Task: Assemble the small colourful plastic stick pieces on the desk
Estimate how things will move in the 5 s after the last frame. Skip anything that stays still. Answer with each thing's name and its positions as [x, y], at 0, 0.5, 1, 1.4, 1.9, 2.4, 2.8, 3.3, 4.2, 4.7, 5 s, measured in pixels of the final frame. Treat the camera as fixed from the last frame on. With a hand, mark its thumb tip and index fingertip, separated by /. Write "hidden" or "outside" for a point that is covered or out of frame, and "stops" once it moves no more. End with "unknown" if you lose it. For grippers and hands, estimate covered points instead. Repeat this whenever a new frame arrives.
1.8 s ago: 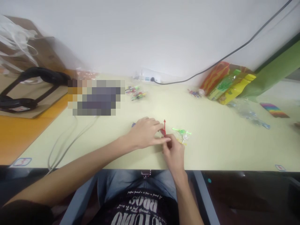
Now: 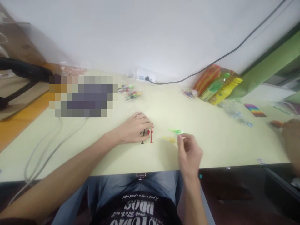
yellow arrow stick: [171, 139] [169, 139] [172, 129] [163, 133] [155, 133] [157, 134] [161, 135] [159, 136] [157, 137] stops
yellow round base: [172, 140] [171, 140] [171, 128] [163, 130] [155, 131] [156, 132] [158, 134] [160, 128] [157, 129] stops
left hand: [150, 135]/[153, 130] [152, 141]/[154, 134] [150, 138]/[152, 133] [158, 138]/[163, 128] [157, 135]/[160, 130] [156, 133]/[154, 132] [159, 135]/[157, 134] [160, 131]/[156, 128] [160, 139]/[161, 136] [156, 138]/[160, 136] [162, 134]/[169, 128]
right hand: [179, 137]/[177, 139] [175, 140]/[169, 139] [172, 129]/[171, 126] [167, 129]/[170, 131] [160, 129]/[158, 135] [157, 137]/[159, 142] [161, 139]/[161, 145] [173, 136]/[172, 140] [185, 138]/[185, 134] [179, 131]/[177, 128] [176, 128]/[176, 128]

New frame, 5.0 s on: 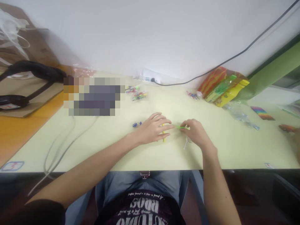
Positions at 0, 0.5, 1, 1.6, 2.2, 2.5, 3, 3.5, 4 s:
green arrow stick: [180, 128] [172, 126] [168, 127] [177, 124] [196, 118] [176, 129] [171, 133] stops
white arrow stick: [186, 142] [186, 142] [186, 142] [186, 142] [186, 142] [186, 142] [186, 142] [193, 144] [183, 135]
green round base: [181, 128] [171, 127] [167, 127] [174, 123] [172, 113] [173, 127] [170, 129] hidden hidden
white round base: [187, 138] [187, 138] [187, 138] [187, 138] [187, 138] [189, 138] [192, 140] [194, 141] [182, 134]
left hand: [168, 134]/[175, 128] [170, 131]/[173, 125] [169, 128]/[169, 126] [175, 124]/[175, 123] [172, 115]/[172, 112] [171, 128]/[169, 128] [170, 131]/[171, 126] [174, 130]/[178, 127] [182, 138]/[188, 130]
right hand: [182, 129]/[181, 129] [168, 126]/[174, 128] [169, 131]/[170, 127] [179, 125]/[176, 127] [193, 121]/[192, 124] [178, 132]/[176, 134] [184, 132]/[185, 136] [192, 140]/[190, 135] [182, 134]/[184, 119]

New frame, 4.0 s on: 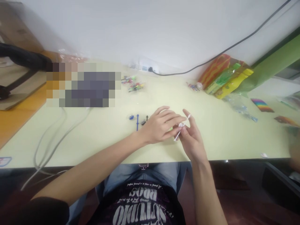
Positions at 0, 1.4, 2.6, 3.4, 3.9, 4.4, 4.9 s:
blue arrow stick: [138, 123] [138, 123] [138, 123] [138, 123] [135, 127] [133, 122] [140, 111]
blue round base: [131, 117] [131, 117] [131, 117] [130, 113] [129, 110] [130, 110] [131, 108]
white round base: [181, 126] [174, 124] hidden [175, 119] stops
left hand: [181, 130]/[187, 122] [174, 124]/[174, 123] [135, 107]/[138, 104] [132, 116]/[133, 113] [132, 113]/[131, 110] [131, 110]/[132, 107] [130, 107]/[133, 104]
right hand: [181, 126]/[183, 110] [209, 123]/[208, 133] [171, 108]/[171, 116] [134, 125]/[137, 128] [136, 123]/[133, 128] [137, 115]/[129, 117] [136, 110]/[133, 110]

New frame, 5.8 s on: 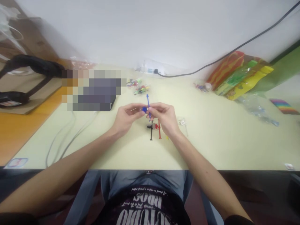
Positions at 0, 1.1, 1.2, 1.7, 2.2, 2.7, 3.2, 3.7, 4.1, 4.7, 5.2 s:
blue arrow stick: [149, 108] [147, 116] [146, 113] [138, 120] [138, 124] [139, 125] [139, 128] stops
blue round base: [144, 109] [145, 114] [144, 112] [137, 118] [138, 121] [138, 122] stops
black round base: [149, 127] [149, 127] [149, 127] [149, 127] [148, 127] [146, 123] [144, 117] [139, 110] stops
left hand: [146, 113]/[144, 106] [146, 119]/[145, 112] [145, 118]/[144, 110] [139, 121]/[140, 118] [139, 126]/[142, 122] [140, 127]/[141, 122] [145, 122]/[149, 116] [144, 116]/[142, 109] stops
right hand: [147, 108]/[147, 108] [143, 115]/[149, 114] [143, 114]/[148, 114] [152, 121]/[153, 118] [149, 129]/[148, 129] [146, 123]/[144, 124] [146, 116]/[145, 113] [148, 126]/[151, 128] [149, 127]/[150, 131] [153, 126]/[153, 130] [154, 127]/[151, 131]

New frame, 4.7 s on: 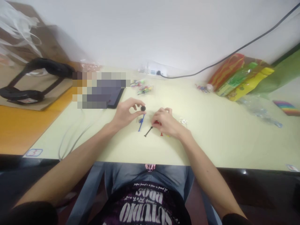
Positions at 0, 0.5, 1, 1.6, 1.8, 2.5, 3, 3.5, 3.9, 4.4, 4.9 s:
black arrow stick: [151, 128] [151, 128] [151, 129] [150, 130] [148, 130] [148, 117] [148, 120] [148, 120] [147, 120] [147, 120] [145, 105]
black round base: [143, 108] [143, 108] [143, 108] [144, 108] [144, 108] [147, 110] [147, 115] [147, 115] [147, 115] [147, 116] [143, 104]
left hand: [147, 113]/[144, 106] [147, 113]/[144, 106] [147, 113]/[143, 106] [148, 113]/[145, 107] [148, 113]/[146, 107] [148, 115]/[148, 108] [146, 118]/[147, 113] [147, 120]/[148, 113] [146, 120]/[148, 114] [147, 120]/[148, 113] [145, 109]/[143, 103]
right hand: [155, 124]/[155, 128] [156, 124]/[154, 128] [161, 126]/[153, 126] [150, 126]/[151, 132] [149, 126]/[148, 130] [155, 114]/[148, 116] [153, 115]/[148, 118] [152, 115]/[149, 119] [150, 115]/[149, 117] [150, 115]/[149, 114] [165, 107]/[164, 110]

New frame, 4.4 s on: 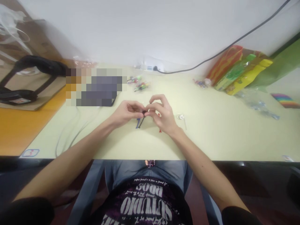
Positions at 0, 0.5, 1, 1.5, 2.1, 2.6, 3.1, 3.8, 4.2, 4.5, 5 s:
black arrow stick: [143, 117] [141, 102] [146, 117] [144, 120] [143, 122] stops
red arrow stick: [160, 131] [160, 131] [160, 131] [160, 131] [160, 131] [160, 131] [160, 131] [158, 125] [151, 118] [147, 104] [142, 111]
black round base: [143, 112] [140, 100] [143, 115] [143, 117] stops
red round base: [156, 119] [156, 119] [156, 119] [155, 119] [155, 116] [149, 117] [144, 110] [144, 111] [144, 108] stops
left hand: [144, 116]/[145, 110] [141, 106]/[140, 99] [148, 120]/[148, 116] [148, 122]/[146, 118] [146, 123]/[146, 119] [149, 120]/[152, 114] [147, 112]/[147, 109] [147, 114]/[149, 110] [147, 112]/[148, 108] [146, 110]/[146, 105] [146, 110]/[145, 103]
right hand: [146, 111]/[145, 110] [161, 103]/[160, 105] [154, 121]/[156, 119] [154, 121]/[156, 121] [154, 118]/[154, 118] [149, 116]/[154, 114] [154, 113]/[156, 116] [161, 120]/[161, 123] [154, 114]/[153, 118] [153, 102]/[151, 104] [147, 111]/[147, 109]

